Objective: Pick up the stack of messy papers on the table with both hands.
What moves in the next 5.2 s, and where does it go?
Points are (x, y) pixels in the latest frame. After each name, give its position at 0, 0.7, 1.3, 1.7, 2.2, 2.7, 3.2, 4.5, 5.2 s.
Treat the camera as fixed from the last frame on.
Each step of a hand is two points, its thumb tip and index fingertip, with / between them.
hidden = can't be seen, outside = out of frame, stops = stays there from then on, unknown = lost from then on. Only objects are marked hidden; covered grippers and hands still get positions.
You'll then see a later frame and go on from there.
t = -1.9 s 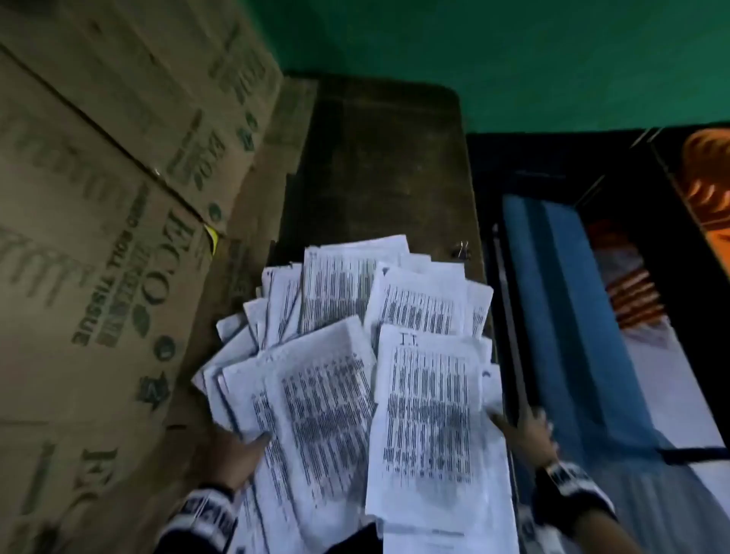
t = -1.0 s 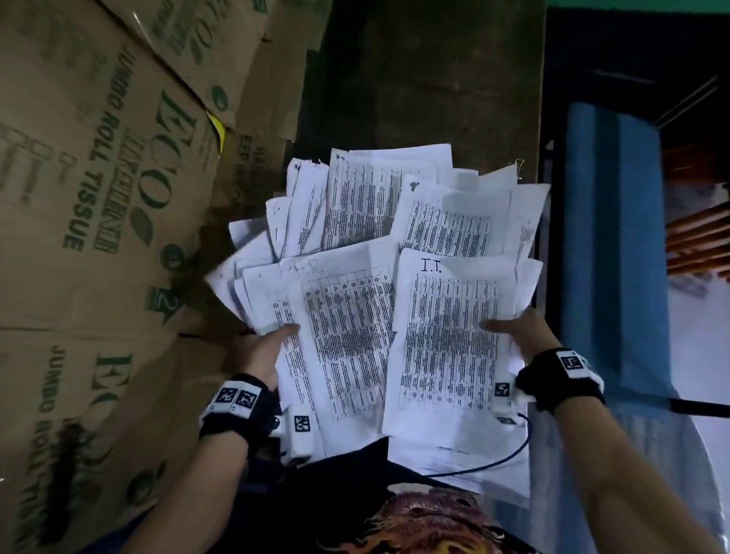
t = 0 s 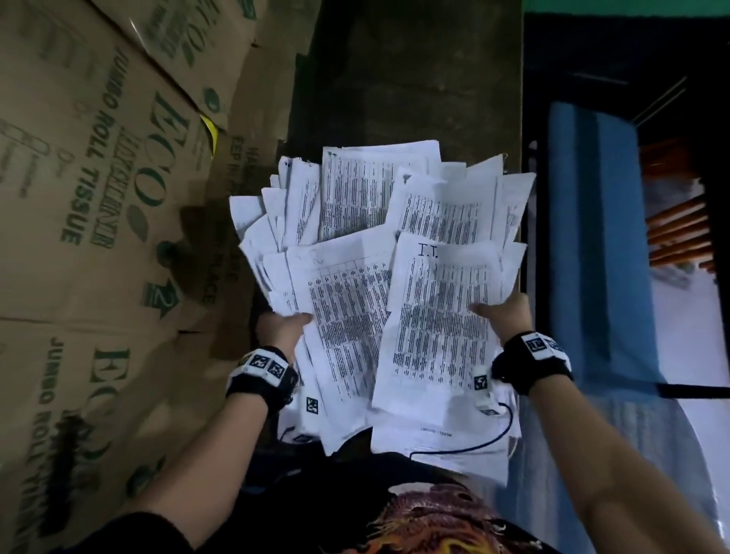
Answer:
stack of printed white papers: (386, 297) (426, 303) (417, 269) (369, 299) (369, 292) (370, 282) (360, 286) (380, 154) (419, 148)
left hand: (313, 312)/(295, 325) (294, 307)/(271, 313) (310, 308)/(303, 310) (299, 282)/(295, 299) (334, 289)/(313, 293) (331, 299)/(300, 289) (323, 290)/(294, 283) (297, 235)/(289, 226) (286, 229)/(294, 258)
right hand: (467, 306)/(487, 304) (552, 337)/(565, 321) (485, 312)/(494, 293) (430, 306)/(447, 294) (396, 300)/(429, 280) (422, 318)/(437, 309) (405, 295)/(428, 303) (454, 237)/(492, 214) (441, 247)/(469, 213)

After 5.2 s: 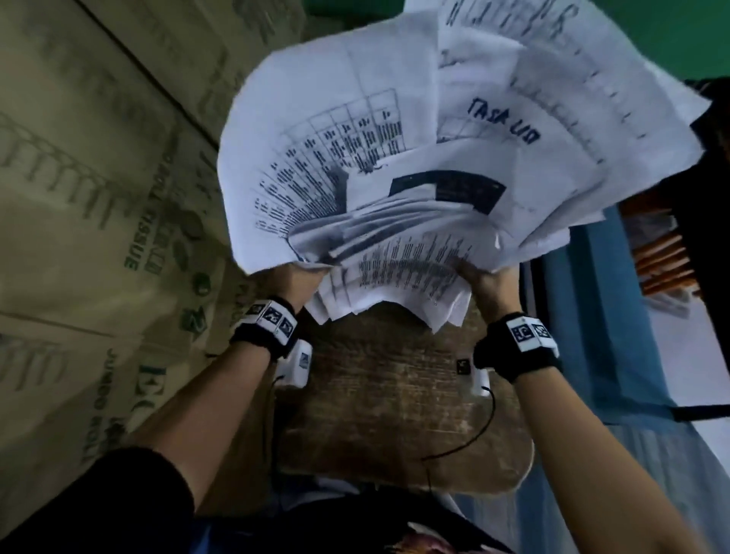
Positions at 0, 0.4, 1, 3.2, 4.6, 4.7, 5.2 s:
stack of printed white papers: (422, 183) (412, 233) (435, 176) (428, 166) (433, 208) (443, 186) (432, 198)
left hand: (312, 252)/(320, 275) (313, 310)/(303, 300) (348, 252)/(330, 242) (357, 216)/(355, 197) (362, 256)/(346, 232) (359, 248)/(348, 223) (364, 238)/(348, 222)

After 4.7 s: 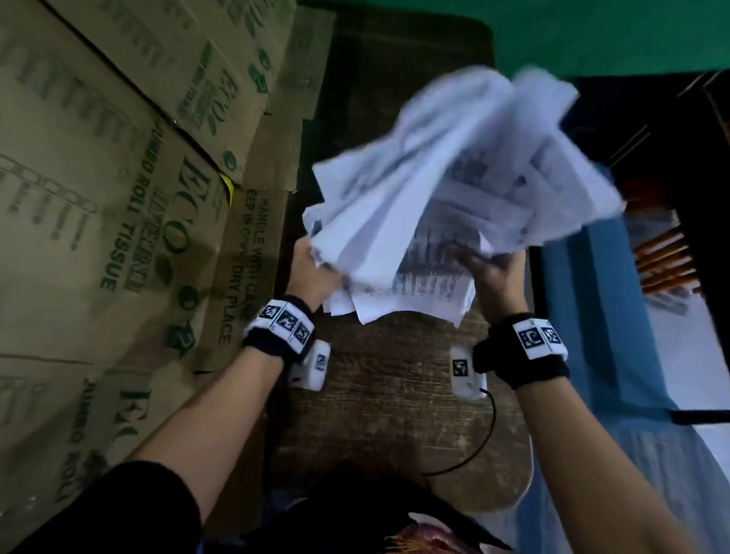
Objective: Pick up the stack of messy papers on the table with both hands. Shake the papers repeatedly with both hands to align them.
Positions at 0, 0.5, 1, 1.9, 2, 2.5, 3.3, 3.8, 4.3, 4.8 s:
stack of printed white papers: (439, 200) (428, 212) (434, 183) (397, 242) (396, 292) (388, 352) (386, 337) (390, 335) (397, 338) (378, 333)
left hand: (351, 264)/(339, 237) (356, 255)/(339, 236) (357, 244)/(340, 208) (370, 312)/(360, 284) (351, 341)/(343, 317) (311, 334)/(298, 324) (291, 328)/(285, 315) (295, 328)/(284, 310) (293, 326)/(271, 308) (287, 299)/(284, 320)
right hand: (450, 248)/(459, 227) (473, 258)/(481, 232) (455, 247)/(469, 220) (450, 257)/(457, 230) (441, 280)/(444, 260) (389, 306)/(383, 288) (370, 351)/(331, 348) (383, 365)/(347, 358) (382, 350)/(373, 356) (328, 344)/(292, 333)

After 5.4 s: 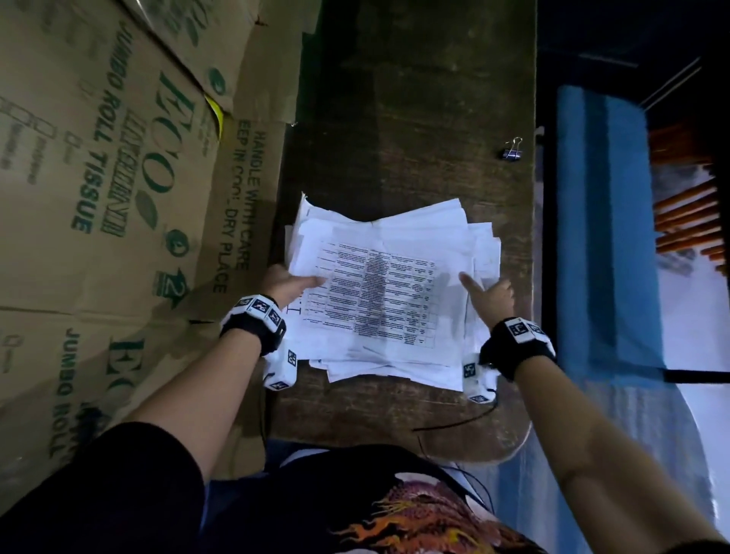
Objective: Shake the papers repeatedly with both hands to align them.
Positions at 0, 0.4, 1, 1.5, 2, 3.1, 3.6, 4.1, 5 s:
stack of printed white papers: (390, 295) (395, 312) (413, 339) (417, 327) (423, 218) (414, 221) (423, 219) (416, 238) (409, 289)
left hand: (330, 277)/(299, 275) (319, 308)/(301, 301) (337, 350)/(326, 324) (337, 346)/(326, 341) (316, 257)/(300, 251) (300, 222)/(277, 214) (331, 216)/(339, 196) (312, 242)/(292, 217) (309, 250)/(296, 238)
right hand: (459, 277)/(504, 285) (472, 325)/(485, 310) (482, 345)/(488, 328) (506, 339)/(510, 312) (531, 261)/(554, 238) (531, 262)/(512, 267) (529, 264)/(533, 249) (509, 268)/(520, 243) (493, 301)/(491, 288)

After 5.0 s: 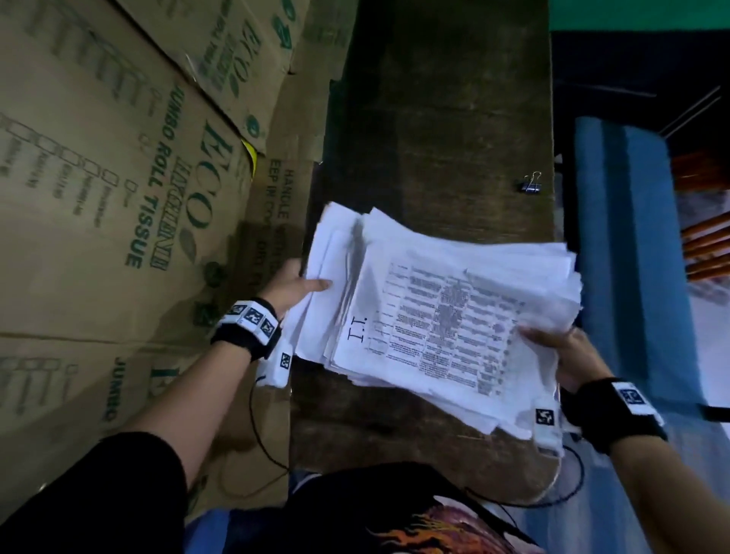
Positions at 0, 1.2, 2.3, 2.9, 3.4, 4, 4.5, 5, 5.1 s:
stack of printed white papers: (433, 320) (403, 330) (407, 321) (408, 313) (377, 274) (235, 234) (227, 227) (384, 227) (413, 221)
left hand: (337, 281)/(324, 268) (319, 303)/(315, 298) (351, 303)/(343, 298) (354, 303)/(351, 296) (328, 263)/(322, 250) (161, 233)/(161, 243) (147, 215)/(126, 185) (312, 206)/(301, 188) (333, 204)/(326, 187)
right hand: (520, 334)/(517, 320) (472, 356)/(491, 355) (393, 306)/(372, 302) (405, 300)/(385, 302) (427, 309)/(401, 309) (376, 239)/(374, 224) (353, 298)/(334, 261) (445, 279)/(439, 265) (487, 279)/(481, 239)

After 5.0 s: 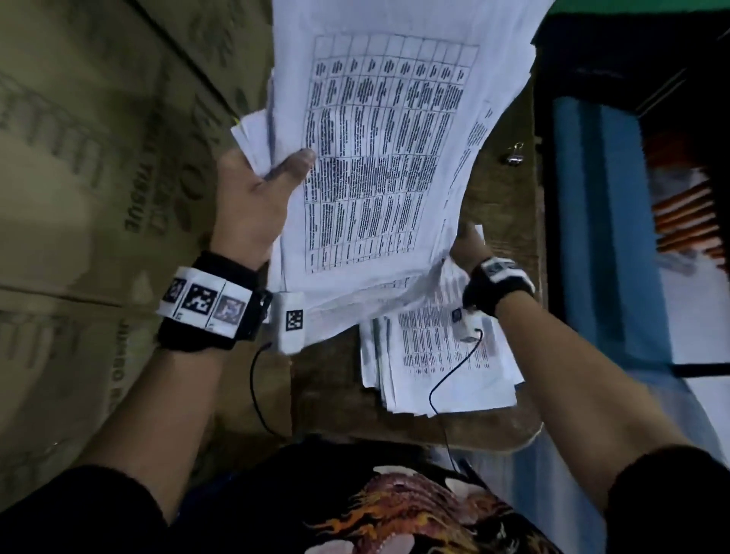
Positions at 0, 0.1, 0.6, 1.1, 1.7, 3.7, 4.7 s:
stack of printed white papers: (382, 171) (410, 164) (527, 167) (499, 193) (507, 198) (467, 202) (429, 325)
left hand: (314, 152)/(304, 132) (334, 151)/(328, 130) (412, 208)/(414, 183) (437, 224)/(429, 186) (440, 234)/(427, 197) (402, 238)/(397, 229) (409, 325)/(362, 319)
right hand: (436, 242)/(430, 230) (477, 235)/(470, 197) (557, 227)/(576, 206) (558, 230)/(559, 204) (568, 205)/(628, 136) (497, 242)/(498, 228) (460, 319)/(480, 313)

